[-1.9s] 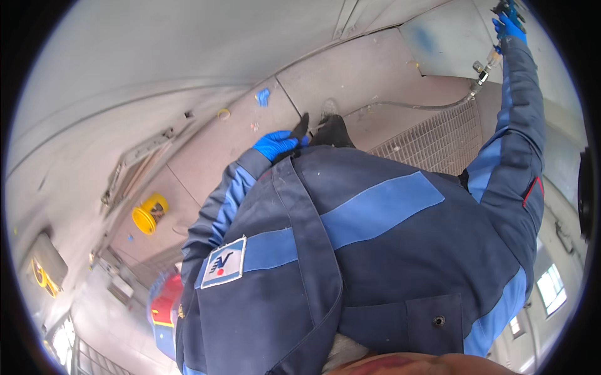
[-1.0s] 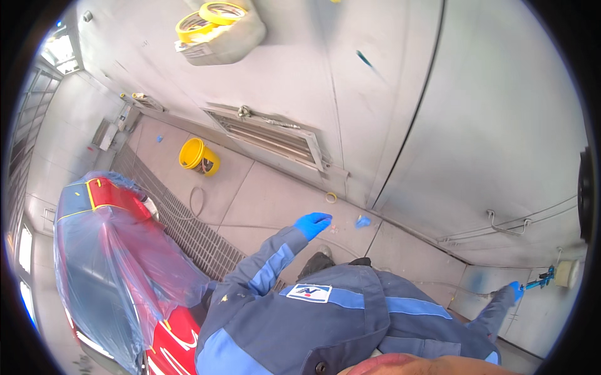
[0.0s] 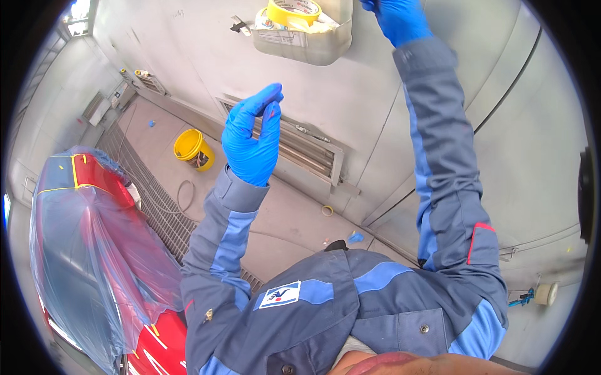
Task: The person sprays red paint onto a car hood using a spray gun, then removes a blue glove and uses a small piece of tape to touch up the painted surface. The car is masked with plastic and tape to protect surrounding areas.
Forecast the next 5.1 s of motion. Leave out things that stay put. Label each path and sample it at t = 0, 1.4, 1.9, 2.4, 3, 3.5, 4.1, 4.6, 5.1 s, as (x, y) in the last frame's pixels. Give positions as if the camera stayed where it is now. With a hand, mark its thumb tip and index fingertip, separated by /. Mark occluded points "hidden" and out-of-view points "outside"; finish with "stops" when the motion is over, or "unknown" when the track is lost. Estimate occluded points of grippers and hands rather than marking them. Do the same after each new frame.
yellow masking tape roll: hidden (423, 111) (423, 120) (424, 121) (423, 120) (427, 127) (431, 127) (428, 128) (422, 125)
left hand: (281, 103)/(274, 82) (419, 153)/(419, 140) (418, 159)/(419, 148) (419, 161)/(418, 148) (421, 162)/(422, 145) (423, 169)/(426, 151) (423, 168)/(425, 151) (421, 168)/(422, 150) (414, 163)/(415, 146)
right hand: outside (456, 133)/(432, 126) (448, 141)/(429, 128) (451, 145)/(433, 137) (446, 146)/(428, 132) (453, 154)/(441, 149) (457, 154)/(441, 143) (451, 160)/(439, 147) (440, 155)/(434, 141)

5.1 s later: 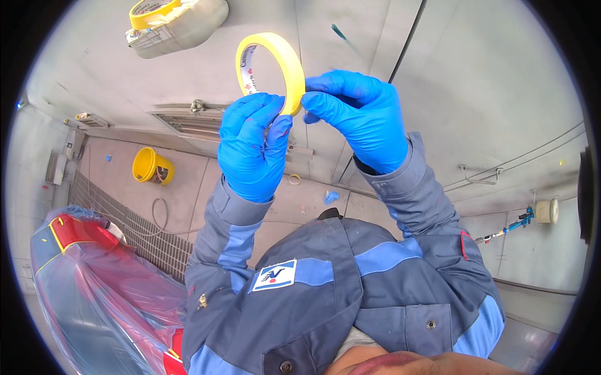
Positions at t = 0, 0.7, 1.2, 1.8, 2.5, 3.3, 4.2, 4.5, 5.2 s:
yellow masking tape roll: (270, 74) (263, 76) (269, 83) (170, 52) outside (153, 22) hidden hidden hidden
small piece of yellow tape: hidden hidden (290, 106) (314, 139) (338, 21) (265, 68) (160, 60) (159, 83) (301, 114)
blue nitrile glove: hidden hidden hidden hidden hidden hidden (262, 87) (276, 130) (293, 182)
left hand: (289, 119)/(279, 100) (286, 118)/(277, 103) (277, 116)/(278, 105) (130, 81)/(156, 59) outside (258, 86)/(250, 58) (220, 88)/(148, 73) (228, 102)/(148, 92) (294, 178)/(292, 109)
right hand: (310, 98)/(301, 84) (296, 114)/(294, 85) (292, 122)/(292, 86) (328, 137)/(316, 124) (431, 53)/(333, 22) (327, 19)/(294, 19) (234, 70)/(237, 56) (252, 143)/(241, 97) (356, 129)/(359, 114)

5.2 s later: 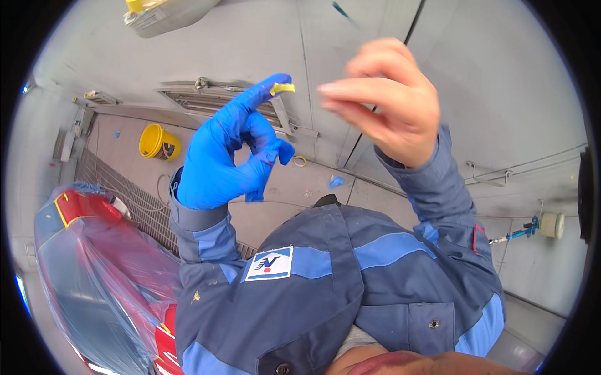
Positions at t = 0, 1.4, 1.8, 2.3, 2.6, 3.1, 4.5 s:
small piece of yellow tape: (282, 88) (263, 86) (298, 79) (314, 95) (293, 123) (280, 154) (263, 158)
blue nitrile glove: (269, 159) (282, 154) (267, 155) (295, 210) (254, 187) (251, 199) (239, 185)
left hand: (271, 155)/(273, 83) (270, 164)/(257, 85) (243, 164)/(255, 163) (305, 208)/(304, 200) (272, 164)/(235, 122) (276, 168)/(274, 149) (254, 175)/(253, 149)
right hand: (343, 106)/(342, 88) (273, 99)/(266, 88) (313, 88)/(303, 84) (326, 100)/(318, 102) (303, 128)/(297, 127) (296, 153)/(294, 150) (248, 145)/(275, 168)

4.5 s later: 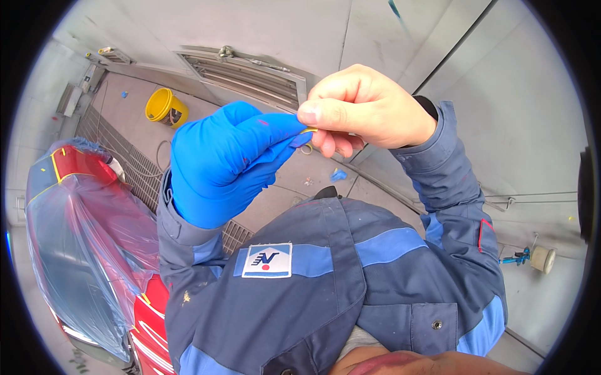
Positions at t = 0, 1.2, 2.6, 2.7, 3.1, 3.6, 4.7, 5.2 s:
small piece of yellow tape: (309, 130) (303, 130) (295, 138) (297, 141) (294, 136) (299, 146) (296, 149) (290, 150)
blue nitrile glove: (275, 155) (288, 150) (281, 155) (280, 157) (272, 158) (278, 163) (264, 180) (261, 183)
left hand: (292, 147)/(302, 119) (277, 147)/(303, 110) (270, 154)/(292, 119) (271, 157)/(292, 122) (269, 155)/(284, 123) (270, 161)/(292, 129) (258, 163)/(275, 130) (270, 166)/(278, 137)
right hand: (300, 112)/(318, 144) (321, 131)/(311, 124) (309, 134)/(301, 147) (310, 142)/(301, 146) (316, 134)/(312, 135) (308, 130)/(304, 143) (319, 144)/(318, 140) (302, 163)/(299, 153)

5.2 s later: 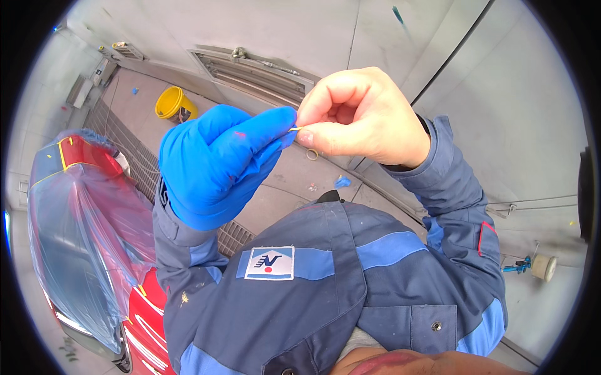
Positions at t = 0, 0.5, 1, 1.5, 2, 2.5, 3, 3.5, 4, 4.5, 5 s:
small piece of yellow tape: (296, 128) (285, 126) (271, 144) (182, 167) (125, 182) (128, 170) (119, 116) (107, 107) (106, 97) (109, 94) (105, 87)
blue nitrile glove: (267, 157) (250, 160) (250, 177) (165, 205) (152, 222) (127, 191) (125, 123) (111, 114) (105, 123) (108, 111) (106, 89)
left hand: (276, 144)/(286, 113) (272, 144)/(268, 118) (269, 160)/(261, 138) (176, 187)/(161, 167) (131, 193)/(137, 183) (128, 177)/(122, 170) (119, 120)/(123, 121) (107, 111)/(110, 111) (105, 116)/(108, 115) (108, 109)/(111, 108) (105, 86)/(108, 88)
right hand: (306, 142)/(304, 132) (318, 108)/(319, 99) (286, 147)/(286, 144) (193, 167)/(188, 164) (129, 189)/(121, 186) (132, 170)/(127, 167) (119, 110)/(117, 109) (108, 103)/(104, 101) (105, 96)/(107, 97) (110, 93)/(110, 93) (105, 85)/(104, 86)

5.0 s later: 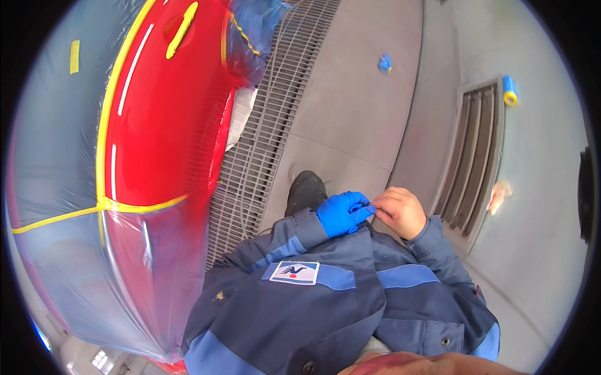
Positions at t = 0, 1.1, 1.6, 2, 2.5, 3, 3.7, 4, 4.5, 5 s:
small piece of yellow tape: (371, 204) (296, 88) (275, 93) (275, 96) (269, 96) (263, 101) (260, 107) (261, 105) (260, 107) (265, 108)
blue nitrile glove: (358, 216) (310, 101) (290, 102) (291, 103) (283, 105) (277, 109) (275, 114) stops
left hand: (372, 209)/(365, 207) (299, 92)/(302, 91) (278, 94)/(278, 95) (277, 97)/(277, 97) (270, 98)/(271, 98) (264, 103)/(264, 102) (261, 109)/(262, 108) (261, 108)/(261, 107) (262, 110)/(262, 109) (267, 111)/(265, 109)
right hand: (376, 211)/(375, 205) (297, 84)/(294, 84) (277, 91)/(275, 90) (277, 93)/(275, 93) (271, 94)/(268, 93) (266, 99)/(263, 99) (264, 105)/(261, 105) stops

